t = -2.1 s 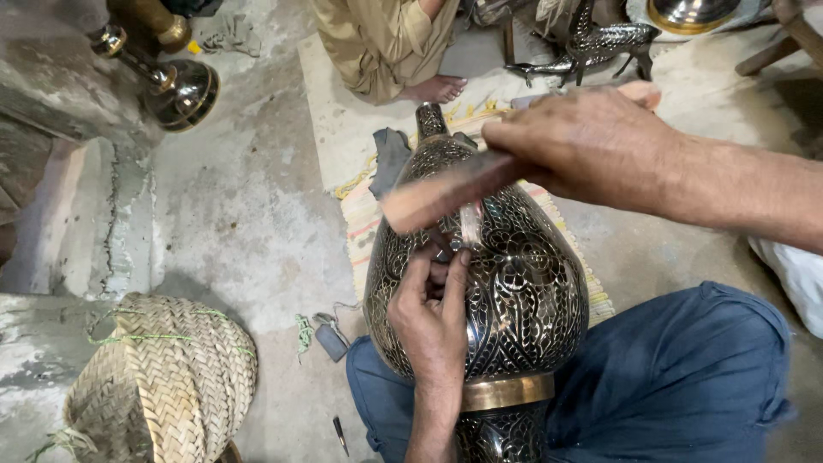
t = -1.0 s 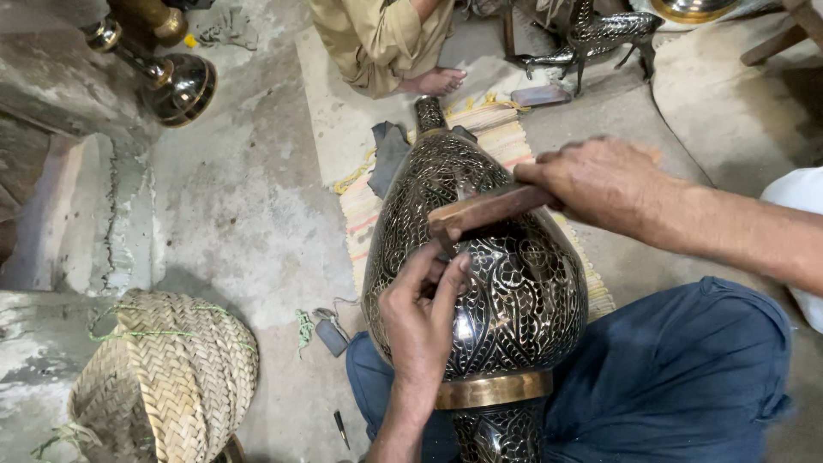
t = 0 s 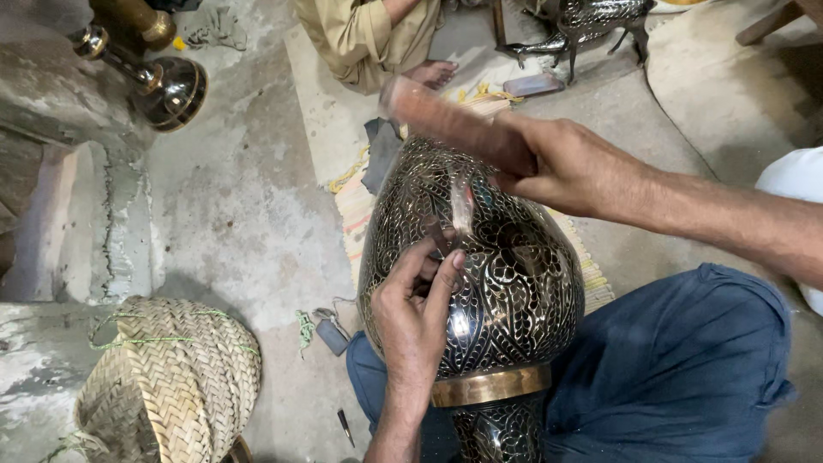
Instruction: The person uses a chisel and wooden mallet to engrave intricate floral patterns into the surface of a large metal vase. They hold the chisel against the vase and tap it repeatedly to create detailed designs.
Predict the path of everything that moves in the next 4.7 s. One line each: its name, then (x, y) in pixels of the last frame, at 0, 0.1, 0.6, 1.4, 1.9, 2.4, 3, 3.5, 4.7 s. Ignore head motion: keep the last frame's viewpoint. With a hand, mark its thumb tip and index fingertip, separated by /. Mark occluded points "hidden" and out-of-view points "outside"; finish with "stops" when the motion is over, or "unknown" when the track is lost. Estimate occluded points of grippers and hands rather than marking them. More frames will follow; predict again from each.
wooden stick mallet: (489, 141) (484, 183) (487, 156) (492, 157) (487, 190) (514, 195) (519, 193) (498, 162) (503, 167)
small metal chisel: (440, 243) (440, 248) (443, 245) (446, 246) (446, 249) (458, 257) (449, 252) (454, 247) (456, 254)
left hand: (456, 263)/(443, 242) (457, 263)/(445, 240) (457, 263)/(448, 240) (461, 266)/(447, 241) (460, 269)/(448, 250) (469, 279)/(453, 246) (463, 274)/(448, 252) (468, 271)/(455, 246) (466, 280)/(454, 252)
right hand: (506, 187)/(500, 154) (505, 186)/(498, 162) (503, 202)/(506, 177) (510, 203)/(514, 176) (530, 191)/(516, 174) (536, 213)/(536, 190) (538, 200)/(520, 170) (506, 203)/(519, 187) (509, 203)/(518, 184)

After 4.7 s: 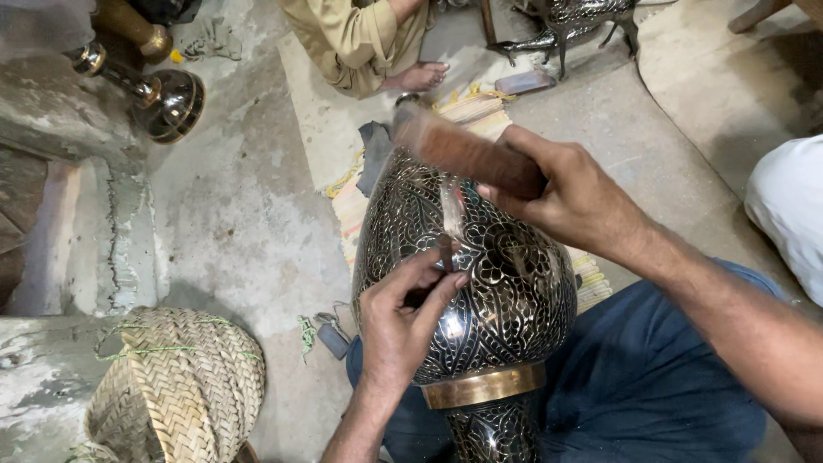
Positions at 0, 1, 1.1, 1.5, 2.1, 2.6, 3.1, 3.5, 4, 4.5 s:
wooden stick mallet: (491, 163) (506, 128) (485, 202) (478, 176) (501, 167) (508, 164) (563, 130) (552, 120) (510, 191) (463, 166)
small metal chisel: (446, 253) (442, 247) (443, 254) (444, 248) (448, 246) (450, 245) (451, 243) (451, 245) (424, 262) (415, 280)
left hand: (457, 279)/(444, 251) (453, 276)/(445, 251) (457, 276)/(447, 254) (456, 275)/(447, 251) (459, 274)/(453, 248) (461, 273)/(452, 244) (456, 276)/(453, 247) (458, 275)/(452, 242) (437, 280)/(427, 251) (432, 292)/(416, 275)
right hand: (498, 199)/(507, 180) (497, 196)/(507, 175) (511, 195)/(504, 184) (508, 214)/(503, 192) (507, 218)/(499, 183) (508, 212)/(507, 179) (521, 169)/(538, 160) (518, 187)/(532, 178) (527, 207)/(529, 188) (477, 154)/(471, 131)

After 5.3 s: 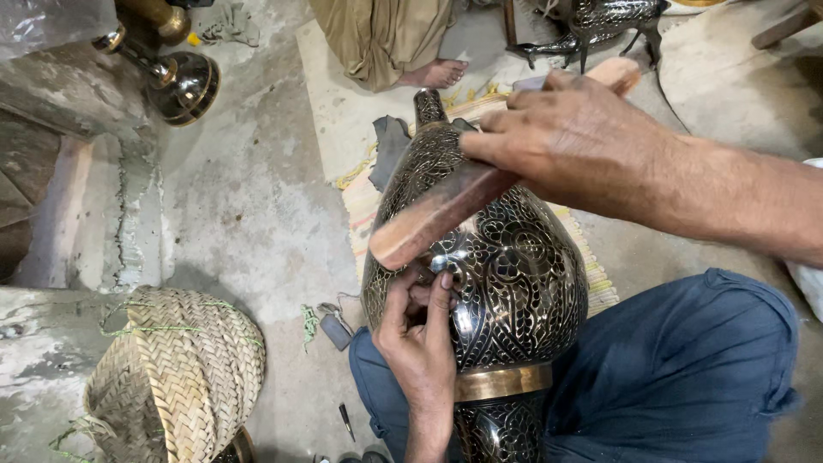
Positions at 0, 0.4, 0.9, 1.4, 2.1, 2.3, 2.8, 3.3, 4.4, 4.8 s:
wooden stick mallet: (486, 177) (477, 194) (493, 198) (470, 193) (473, 173) (473, 174) (477, 201) (531, 220) (527, 232) (531, 235)
small metal chisel: (426, 274) (427, 274) (431, 279) (433, 278) (435, 276) (435, 276) (436, 278) (450, 285) (457, 292) (457, 294)
left hand: (442, 281)/(427, 268) (445, 283)/(429, 266) (449, 287)/(433, 272) (451, 289)/(435, 267) (454, 292)/(439, 276) (456, 292)/(438, 275) (456, 295)/(446, 277) (472, 301)/(458, 281) (474, 298)/(464, 279) (472, 296)/(465, 285)
right hand: (500, 169)/(487, 150) (502, 203)/(491, 178) (509, 184)/(485, 171) (509, 203)/(493, 170) (525, 210)/(522, 193) (522, 206)/(517, 183) (525, 224)/(506, 188) (550, 228)/(537, 194) (547, 232)/(549, 203) (551, 239)/(544, 204)

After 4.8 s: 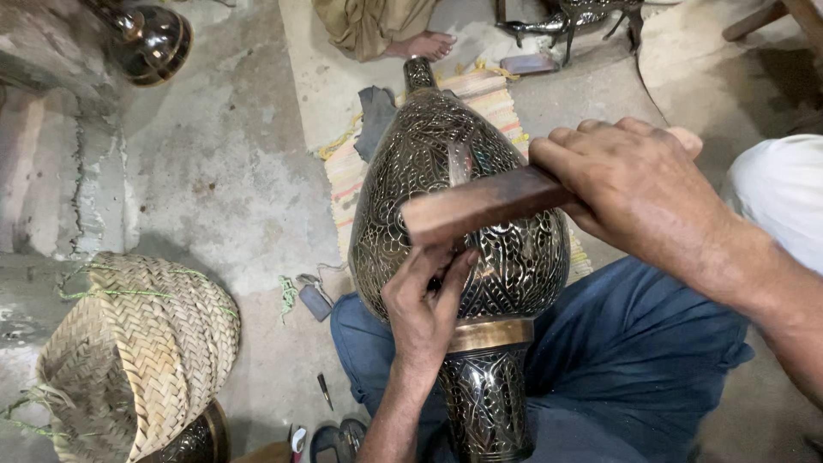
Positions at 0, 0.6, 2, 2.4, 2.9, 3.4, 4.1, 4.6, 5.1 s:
wooden stick mallet: (530, 190) (543, 190) (552, 214) (548, 209) (557, 212) (618, 165) (593, 213) (608, 199) (615, 184)
small metal chisel: (454, 251) (468, 238) (466, 263) (470, 253) (474, 232) (490, 229) (489, 234) (493, 228) (494, 227)
left hand: (469, 253)/(461, 242) (472, 260)/(463, 236) (473, 261)/(473, 239) (478, 270)/(475, 248) (478, 257)/(472, 229) (489, 255)/(486, 228) stops
right hand: (548, 195)/(544, 158) (571, 209)/(576, 178) (583, 213)/(582, 187) (584, 226)/(583, 196) (583, 230)/(584, 205) (576, 204)/(589, 195) (586, 219)/(595, 198) (581, 221)/(596, 196) (575, 223)/(595, 211)

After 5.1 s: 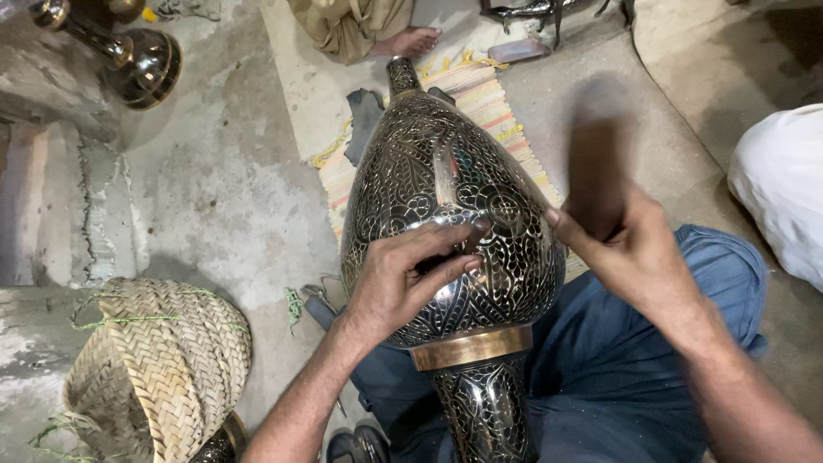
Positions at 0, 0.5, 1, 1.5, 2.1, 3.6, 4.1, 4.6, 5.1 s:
wooden stick mallet: (598, 180) (628, 170) (591, 201) (697, 134) (570, 217) (566, 236) (553, 230) (571, 232) (568, 232)
right hand: (560, 224)/(581, 210) (572, 223)/(574, 223) (620, 213)/(619, 188) (614, 178)/(625, 176) (586, 238)/(589, 209) (583, 247)/(589, 217) (568, 249)/(567, 209) (584, 244)/(591, 230) (583, 254)/(593, 227)

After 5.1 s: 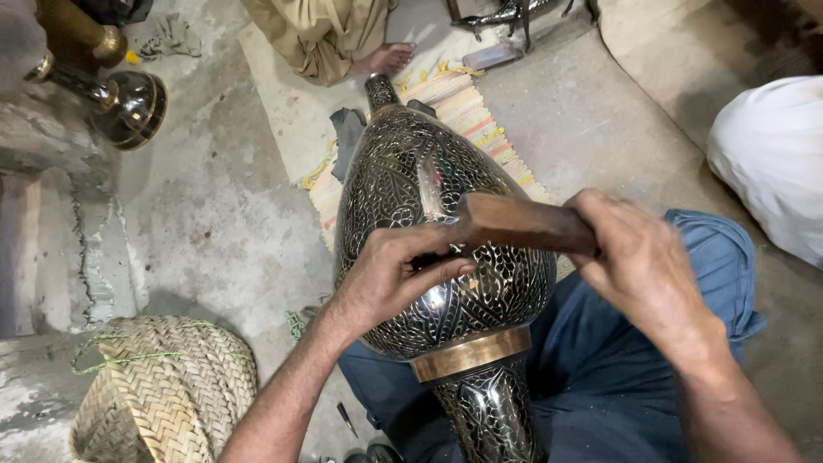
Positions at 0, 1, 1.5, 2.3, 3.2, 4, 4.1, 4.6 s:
wooden stick mallet: (553, 228) (572, 225) (562, 232) (586, 221) (558, 225) (590, 210) (569, 220) (559, 220)
small metal chisel: (465, 250) (478, 239) (473, 247) (481, 241) (475, 244) (484, 233) (487, 230) (478, 240)
left hand: (467, 273)/(470, 241) (472, 270)/(476, 234) (473, 271)/(476, 235) (474, 268)/(481, 229) (477, 267)/(482, 233) (473, 261)/(481, 223) stops
right hand: (571, 248)/(576, 221) (580, 245)/(574, 226) (574, 252)/(578, 226) (587, 235)/(593, 202) (571, 245)/(572, 217) (564, 221)/(587, 199) (561, 239)/(572, 208) (564, 230)/(579, 211)

